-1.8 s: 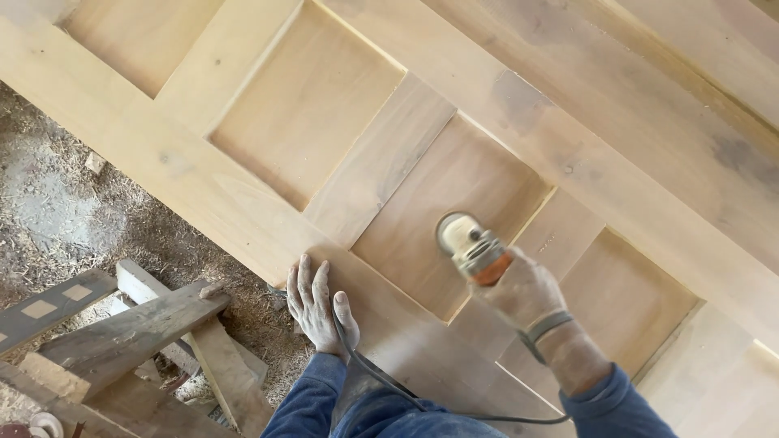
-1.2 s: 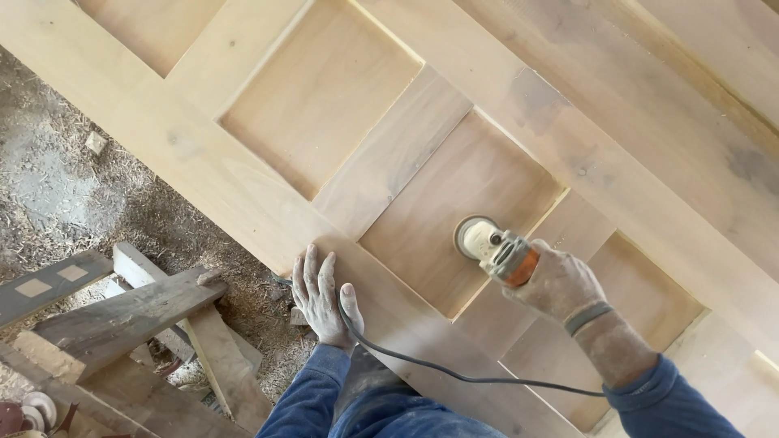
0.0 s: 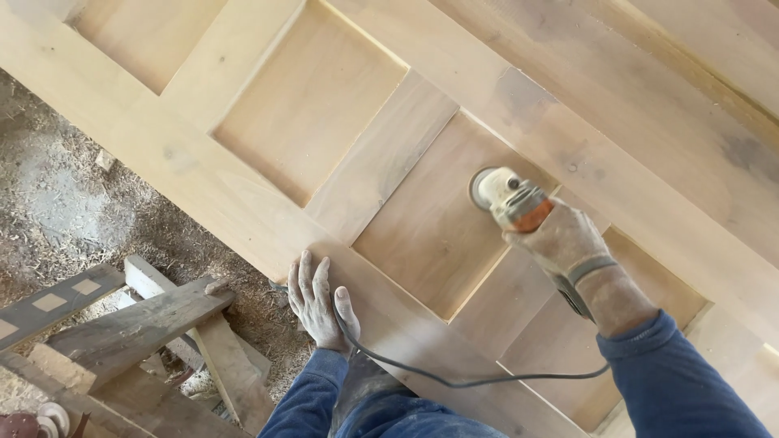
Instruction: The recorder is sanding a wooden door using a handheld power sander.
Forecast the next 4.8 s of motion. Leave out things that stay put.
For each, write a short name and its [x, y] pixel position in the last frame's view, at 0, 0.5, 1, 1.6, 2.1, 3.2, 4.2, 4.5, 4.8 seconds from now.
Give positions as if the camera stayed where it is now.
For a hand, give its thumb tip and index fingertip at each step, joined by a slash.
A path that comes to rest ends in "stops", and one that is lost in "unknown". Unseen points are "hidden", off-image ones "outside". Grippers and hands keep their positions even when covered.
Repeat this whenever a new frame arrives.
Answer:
orange and grey corded power sander: [523, 208] [440, 273] [544, 214] [486, 282] [414, 259] [481, 230] [553, 203] [542, 226] [507, 268]
right hand: [503, 237]/[524, 218] [440, 294]/[456, 265] [521, 243]/[537, 225] [475, 295]/[504, 279] [414, 281]/[437, 259] [466, 247]/[492, 237] [531, 231]/[556, 220] [520, 248]/[544, 237] [490, 288]/[512, 271]

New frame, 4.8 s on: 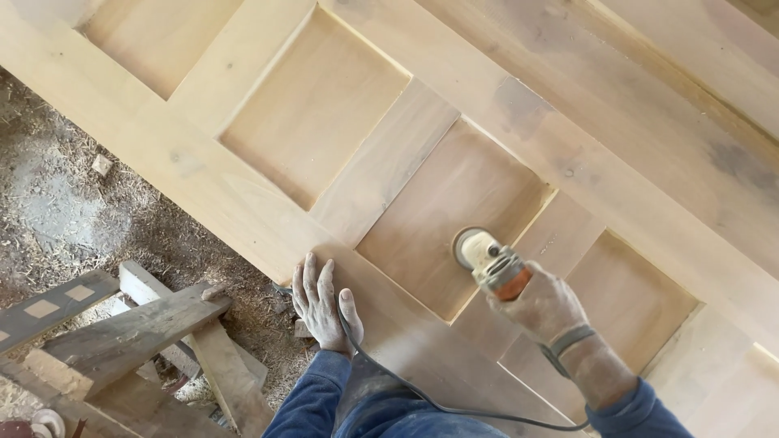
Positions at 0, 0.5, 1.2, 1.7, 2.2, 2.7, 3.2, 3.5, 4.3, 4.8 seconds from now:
orange and grey corded power sander: [504, 274] [455, 307] [526, 210] [440, 291] [464, 270] [361, 234] [327, 200] [361, 156] [327, 191] [379, 131]
left hand: [346, 288]/[330, 260] [362, 285]/[342, 254] [405, 294]/[392, 254] [365, 291]/[343, 254] [285, 253]/[269, 228] [211, 232]/[199, 207] [238, 228]/[217, 202] stops
right hand: [487, 293]/[508, 277] [456, 330]/[480, 309] [502, 233]/[524, 221] [439, 312]/[461, 291] [445, 298]/[467, 272] [353, 253]/[380, 233] [328, 228]/[344, 203] [346, 190]/[369, 170] [327, 216]/[345, 189] [366, 163]/[391, 146]

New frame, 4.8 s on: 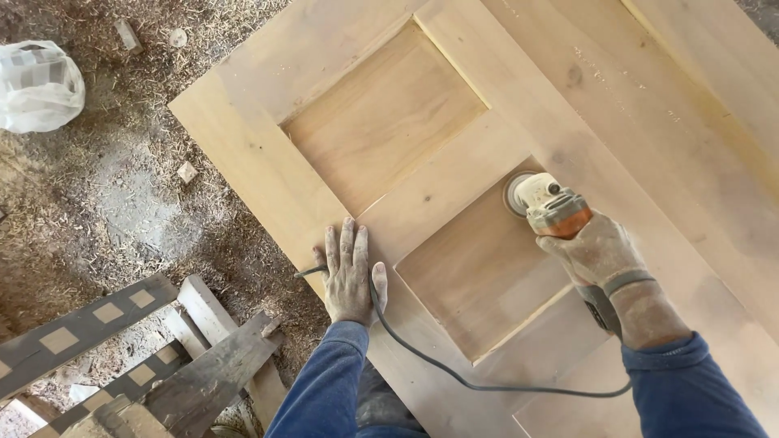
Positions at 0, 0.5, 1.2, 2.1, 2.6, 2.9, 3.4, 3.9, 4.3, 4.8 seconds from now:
orange and grey corded power sander: [560, 214] [473, 281] [494, 251] [531, 240] [468, 300] [512, 307] [449, 294] [500, 340] [551, 271] [511, 260]
right hand: [538, 243]/[560, 230] [470, 304]/[490, 280] [493, 277]/[508, 252] [513, 262]/[536, 252] [458, 323]/[487, 306] [491, 333]/[515, 313] [441, 319]/[467, 299] [491, 359]/[515, 335] [530, 293]/[547, 288] [503, 293]/[522, 272]

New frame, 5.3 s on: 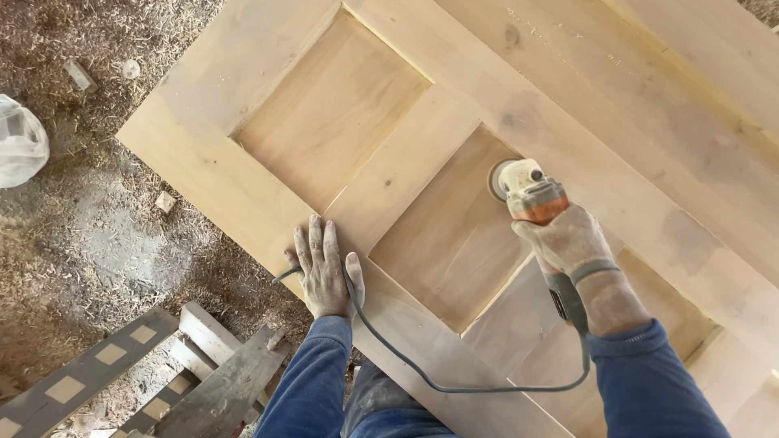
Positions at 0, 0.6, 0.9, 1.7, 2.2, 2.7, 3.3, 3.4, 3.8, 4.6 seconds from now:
orange and grey corded power sander: [538, 201] [464, 299] [505, 239] [509, 257] [516, 202] [557, 213] [517, 266] [502, 282] [549, 227] [497, 295]
right hand: [517, 229]/[542, 227] [467, 316]/[488, 293] [488, 269]/[509, 248] [491, 273]/[508, 262] [495, 233]/[516, 227] [535, 236]/[551, 227] [501, 285]/[525, 273] [492, 298]/[518, 285] [525, 251]/[542, 243] [483, 313]/[505, 295]

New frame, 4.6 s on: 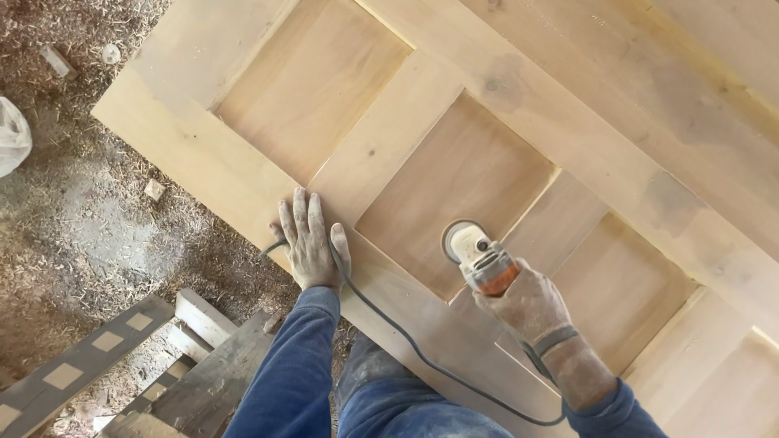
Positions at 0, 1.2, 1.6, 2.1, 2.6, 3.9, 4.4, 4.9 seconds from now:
orange and grey corded power sander: [491, 271] [456, 223] [482, 218] [464, 289] [522, 225] [491, 185] [452, 270] [520, 184]
right hand: [476, 289]/[499, 271] [440, 251]/[467, 234] [465, 239]/[491, 229] [462, 310]/[480, 286] [503, 255]/[526, 242] [472, 211]/[493, 200] [450, 296]/[467, 268] [502, 212]/[523, 205]

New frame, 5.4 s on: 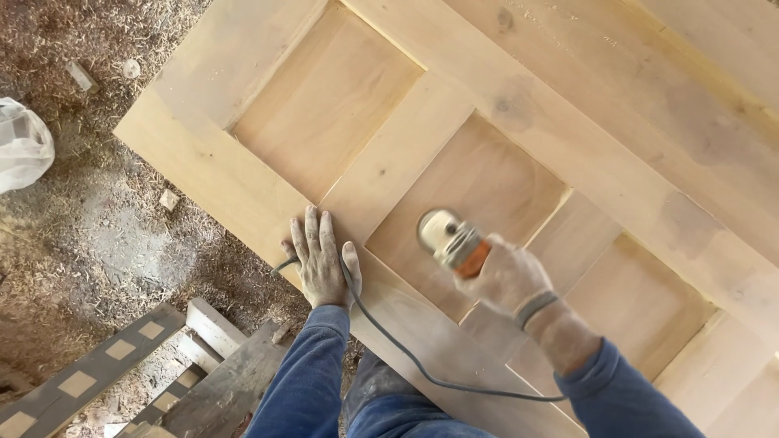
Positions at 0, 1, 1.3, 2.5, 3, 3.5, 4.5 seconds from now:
orange and grey corded power sander: [465, 251] [542, 249] [492, 295] [451, 238] [466, 201] [531, 174] [552, 205]
right hand: [457, 269]/[487, 256] [521, 268]/[541, 260] [479, 315]/[505, 298] [449, 256]/[472, 233] [465, 233]/[481, 209] [515, 205]/[542, 199] [527, 230]/[543, 220]

